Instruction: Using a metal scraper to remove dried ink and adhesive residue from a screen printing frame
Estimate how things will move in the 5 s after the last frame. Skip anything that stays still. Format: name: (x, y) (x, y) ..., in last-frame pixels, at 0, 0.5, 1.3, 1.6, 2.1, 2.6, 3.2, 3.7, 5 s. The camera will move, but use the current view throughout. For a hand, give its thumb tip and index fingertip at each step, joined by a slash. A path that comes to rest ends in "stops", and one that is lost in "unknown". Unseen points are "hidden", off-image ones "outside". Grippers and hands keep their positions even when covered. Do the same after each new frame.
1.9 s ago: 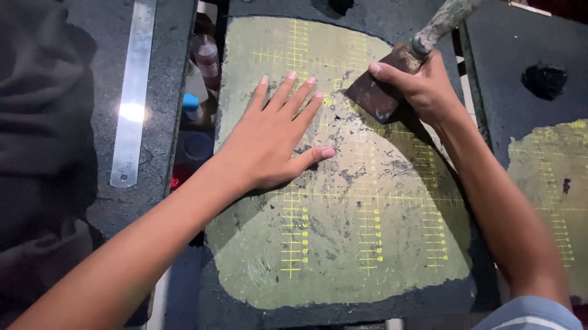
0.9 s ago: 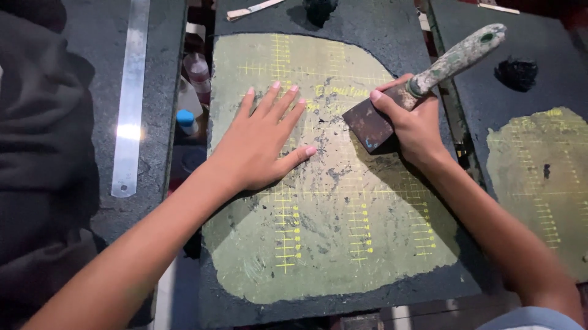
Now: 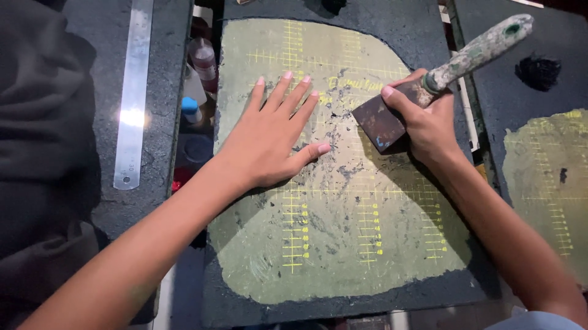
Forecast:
metal scraper with worn green-and-white handle: (432, 82) (424, 82) (420, 79) (431, 85) (418, 85) (436, 46) (350, 29) (326, 36) (346, 28)
right hand: (385, 90)/(395, 91) (372, 92)/(382, 94) (369, 91)/(376, 94) (385, 91)/(397, 89) (366, 95)/(385, 107) (381, 73)/(394, 60) (333, 76)/(332, 30) (309, 64)/(314, 34) (318, 49)/(340, 27)

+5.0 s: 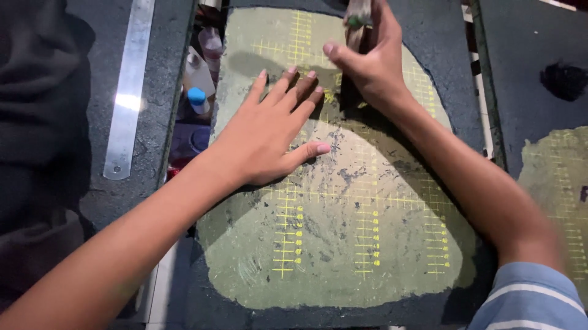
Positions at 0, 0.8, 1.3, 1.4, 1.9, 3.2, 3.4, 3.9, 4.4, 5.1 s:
metal scraper with worn green-and-white handle: (356, 21) (326, 41) outside (417, 22) (430, 66) (417, 67) (419, 68) (415, 67) (421, 65) (396, 63)
left hand: (329, 148)/(322, 88) (328, 146)/(321, 84) (328, 146)/(322, 87) (327, 146)/(320, 89) (327, 145)/(322, 89) (317, 136)/(321, 90) (317, 136)/(321, 92) (321, 138)/(321, 91) stops
right hand: (326, 43)/(350, 20) (310, 66)/(310, 31) outside (378, 37)/outside (398, 62)/(448, 30) (375, 73)/(439, 29) (385, 70)/(427, 36) (374, 75)/(447, 46) (387, 68)/(417, 43) (365, 74)/(391, 42)

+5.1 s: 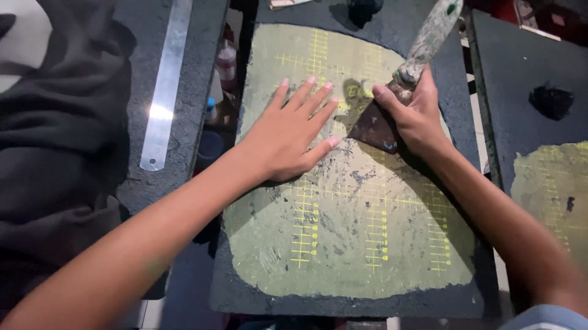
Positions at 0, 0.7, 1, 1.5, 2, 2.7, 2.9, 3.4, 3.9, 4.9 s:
metal scraper with worn green-and-white handle: (405, 78) (401, 81) (412, 77) (401, 80) (408, 75) (396, 79) (404, 74) (393, 81) (400, 80) (400, 85)
right hand: (378, 86)/(401, 60) (368, 90)/(395, 54) (385, 83)/(403, 65) (365, 95)/(398, 53) (381, 84)/(401, 62) (363, 91)/(397, 48) (375, 82)/(396, 58) (359, 97)/(383, 56) (369, 93)/(401, 52) (365, 98)/(399, 55)

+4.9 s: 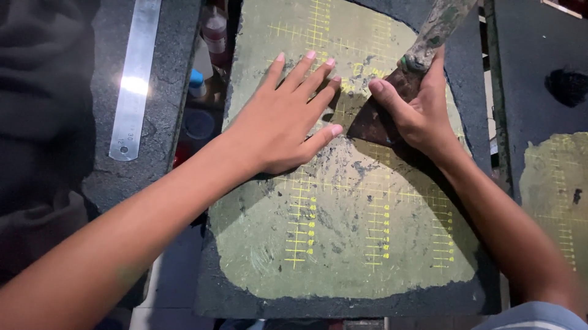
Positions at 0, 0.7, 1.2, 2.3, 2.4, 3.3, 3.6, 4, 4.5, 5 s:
metal scraper with worn green-and-white handle: (414, 63) (411, 70) (416, 67) (405, 68) (462, 26) (422, 40) (427, 45) (412, 60) (422, 54) (413, 68)
left hand: (341, 129)/(338, 77) (341, 129)/(340, 78) (341, 129)/(339, 78) (342, 127)/(340, 76) (343, 123)/(340, 75) (380, 93)/(374, 86) (382, 106)/(386, 84) (370, 111)/(362, 102) (378, 108)/(369, 108) (370, 129)/(349, 121)
right hand: (373, 78)/(415, 27) (372, 88)/(403, 41) (377, 80)/(421, 29) (376, 81)/(392, 45) (442, 23)/(439, 27) (398, 104)/(419, 67) (402, 102)/(413, 87) (390, 111)/(403, 95) (399, 108)/(414, 94) (390, 124)/(402, 107)

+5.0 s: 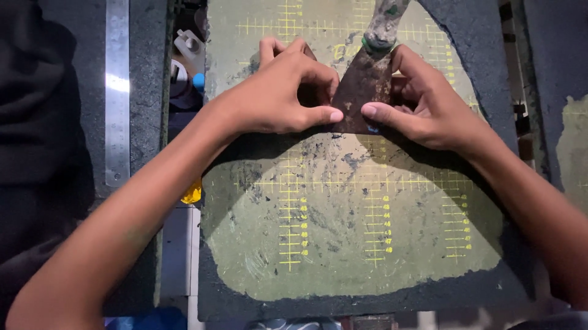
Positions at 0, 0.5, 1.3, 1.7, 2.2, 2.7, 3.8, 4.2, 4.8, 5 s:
metal scraper with worn green-and-white handle: (379, 44) (384, 40) (374, 45) (376, 32) (353, 23) (340, 38) (343, 39) (337, 47) (384, 15) (410, 54)
left hand: (344, 118)/(320, 113) (344, 113)/(323, 116) (342, 125)/(314, 122) (341, 111)/(321, 108) (326, 106)/(308, 105) (326, 120)/(296, 114) (331, 121)/(304, 118) (334, 131)/(306, 123) (349, 92)/(317, 105) (349, 109)/(346, 105)
right hand: (365, 109)/(376, 88) (367, 106)/(368, 71) (364, 109)/(375, 88) (365, 96)/(376, 82) (351, 87)/(356, 68) (346, 96)/(350, 74) (353, 90)/(357, 77) (351, 94)/(353, 80) (373, 89)/(399, 76) (373, 127)/(378, 85)

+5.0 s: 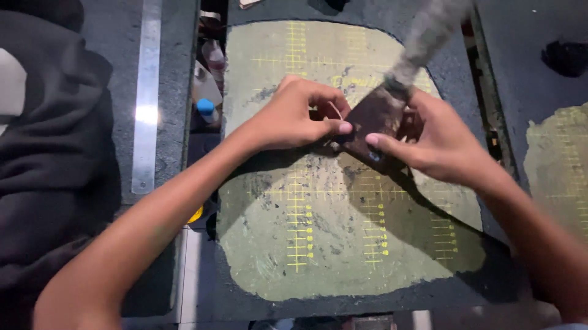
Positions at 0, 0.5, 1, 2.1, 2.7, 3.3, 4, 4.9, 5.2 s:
metal scraper with worn green-and-white handle: (397, 85) (419, 111) (404, 105) (368, 84) (356, 86) (355, 81) (350, 91) (347, 104) (350, 106)
left hand: (350, 128)/(347, 124) (359, 132)/(359, 131) (351, 143)/(339, 142) (343, 141)/(321, 142) (341, 153)/(310, 135) (335, 143)/(317, 140) (334, 155)/(312, 149) (338, 168)/(309, 163) (341, 169)/(313, 164)
right hand: (369, 143)/(372, 109) (380, 155)/(397, 138) (368, 155)/(377, 133) (363, 136)/(357, 117) (361, 128)/(356, 117) (358, 121)/(367, 118) (358, 130)/(360, 128) (368, 143)/(354, 130) (363, 141)/(353, 134)

